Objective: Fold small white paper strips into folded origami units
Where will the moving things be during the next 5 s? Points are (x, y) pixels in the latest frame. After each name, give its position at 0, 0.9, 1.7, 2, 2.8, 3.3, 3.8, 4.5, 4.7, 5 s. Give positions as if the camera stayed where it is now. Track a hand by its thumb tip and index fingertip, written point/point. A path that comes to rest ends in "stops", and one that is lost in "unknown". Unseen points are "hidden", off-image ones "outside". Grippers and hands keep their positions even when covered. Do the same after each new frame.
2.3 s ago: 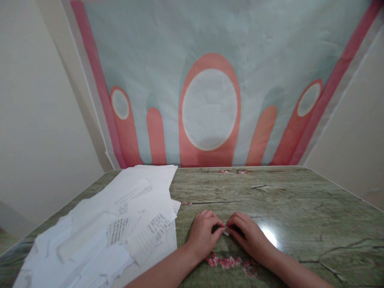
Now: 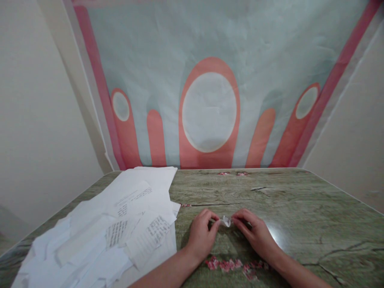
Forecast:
small folded white origami unit: (226, 221) (244, 206) (289, 181) (291, 181) stops
left hand: (219, 222)/(220, 224) (219, 229)/(220, 225) (217, 229)/(220, 226) (217, 228)/(220, 225) (177, 250)/(182, 233) (155, 248)/(156, 233) (149, 244)/(153, 247) (150, 245)/(151, 251) (153, 248)/(155, 246) (152, 240)/(155, 242)
right hand: (235, 220)/(233, 224) (252, 204)/(249, 206) (299, 182)/(302, 181) (299, 181)/(303, 179) (239, 244)/(231, 239) stops

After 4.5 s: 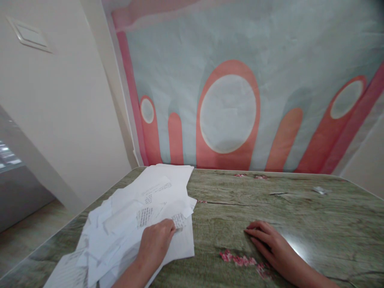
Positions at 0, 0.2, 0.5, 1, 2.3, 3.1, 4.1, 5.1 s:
white paper strip with handwriting: (178, 221) (178, 221) (178, 222) (178, 219) (242, 234) stops
left hand: (171, 229)/(172, 234) (174, 232)/(175, 230) (173, 225)/(175, 228) (174, 221)/(173, 226) (233, 232)/(236, 233) (263, 287)/(250, 240) stops
right hand: (253, 240)/(244, 235) (253, 240)/(244, 235) (253, 240)/(244, 235) (253, 239)/(244, 235) (259, 232)/(257, 238) (257, 232)/(257, 235) (255, 231)/(252, 233) (256, 237)/(250, 233)

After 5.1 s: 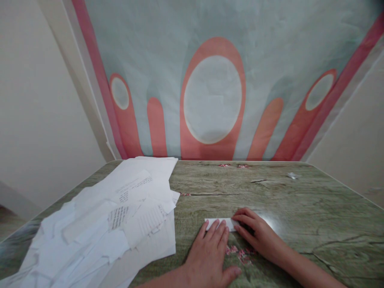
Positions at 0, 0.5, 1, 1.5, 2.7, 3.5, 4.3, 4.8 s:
white paper strip with handwriting: (223, 224) (222, 224) (220, 219) (220, 219) (219, 220) (221, 221) (227, 225) (232, 236)
right hand: (238, 227)/(232, 223) (237, 226)/(230, 222) (236, 235)/(226, 228) (234, 236)/(225, 228) (238, 231)/(232, 231) (241, 230)/(234, 230) (240, 234)/(233, 216) (246, 233)/(230, 230)

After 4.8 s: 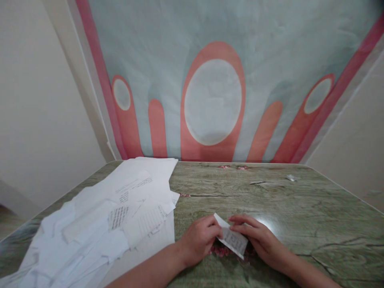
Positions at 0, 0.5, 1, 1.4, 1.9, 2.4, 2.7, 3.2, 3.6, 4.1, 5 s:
white paper strip with handwriting: (231, 237) (231, 238) (226, 226) (223, 224) (221, 221) (221, 221) (221, 221) (222, 222) (223, 223) (223, 223) (217, 214)
left hand: (215, 237)/(223, 241) (218, 237)/(224, 238) (221, 234)/(219, 239) (217, 230)/(215, 223) (239, 271)/(232, 234) (240, 271)/(231, 230) (239, 271)/(230, 230) (238, 270)/(230, 230) (233, 255)/(227, 229) (233, 257)/(225, 229) (230, 246)/(220, 221)
right hand: (244, 234)/(230, 231) (239, 237)/(228, 239) (236, 231)/(236, 238) (230, 222)/(235, 230) (230, 221)/(234, 226) (230, 219)/(228, 215) (230, 217)/(228, 218) (231, 219)/(230, 219) (231, 218)/(230, 219) (232, 219)/(229, 218) (225, 238)/(217, 224)

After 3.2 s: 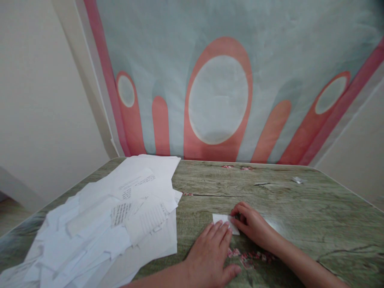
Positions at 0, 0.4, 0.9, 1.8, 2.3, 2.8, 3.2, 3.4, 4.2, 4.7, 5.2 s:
white paper strip with handwriting: (225, 222) (226, 223) (226, 224) (220, 214) (220, 215) (220, 214) (219, 215) (219, 215) (221, 217) stops
left hand: (242, 272)/(234, 232) (237, 257)/(230, 230) (236, 259)/(228, 230) (234, 248)/(223, 221) (232, 249)/(223, 220) (233, 251)/(225, 222) (223, 244)/(214, 222) (221, 242)/(213, 222) (218, 231)/(220, 230) (218, 230)/(218, 229) (217, 236)/(219, 231)
right hand: (234, 220)/(233, 220) (234, 219)/(233, 219) (236, 219)/(232, 219) (227, 239)/(220, 225) (233, 233)/(229, 229) (229, 236)/(223, 227) (232, 234)/(226, 229) (233, 232)/(227, 229) (229, 234)/(224, 233) (233, 231)/(227, 232) (230, 228)/(230, 233)

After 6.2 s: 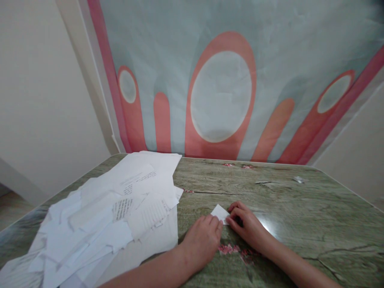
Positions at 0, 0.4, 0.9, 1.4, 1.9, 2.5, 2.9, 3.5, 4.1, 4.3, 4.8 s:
left hand: (218, 233)/(223, 224) (218, 235)/(222, 225) (218, 235)/(221, 226) (219, 233)/(222, 227) (218, 234)/(222, 225) (220, 233)/(223, 224) (216, 229)/(215, 225) (216, 221)/(216, 219) (221, 233)/(219, 234) (219, 231)/(220, 231) (219, 224)/(221, 227)
right hand: (229, 218)/(231, 224) (228, 218)/(231, 224) (228, 218)/(232, 223) (227, 219)/(229, 217) (235, 219)/(236, 208) (228, 237)/(222, 227) (229, 235)/(223, 225) (231, 235)/(223, 225) (237, 233)/(223, 224) (238, 236)/(222, 226) (244, 242)/(222, 228)

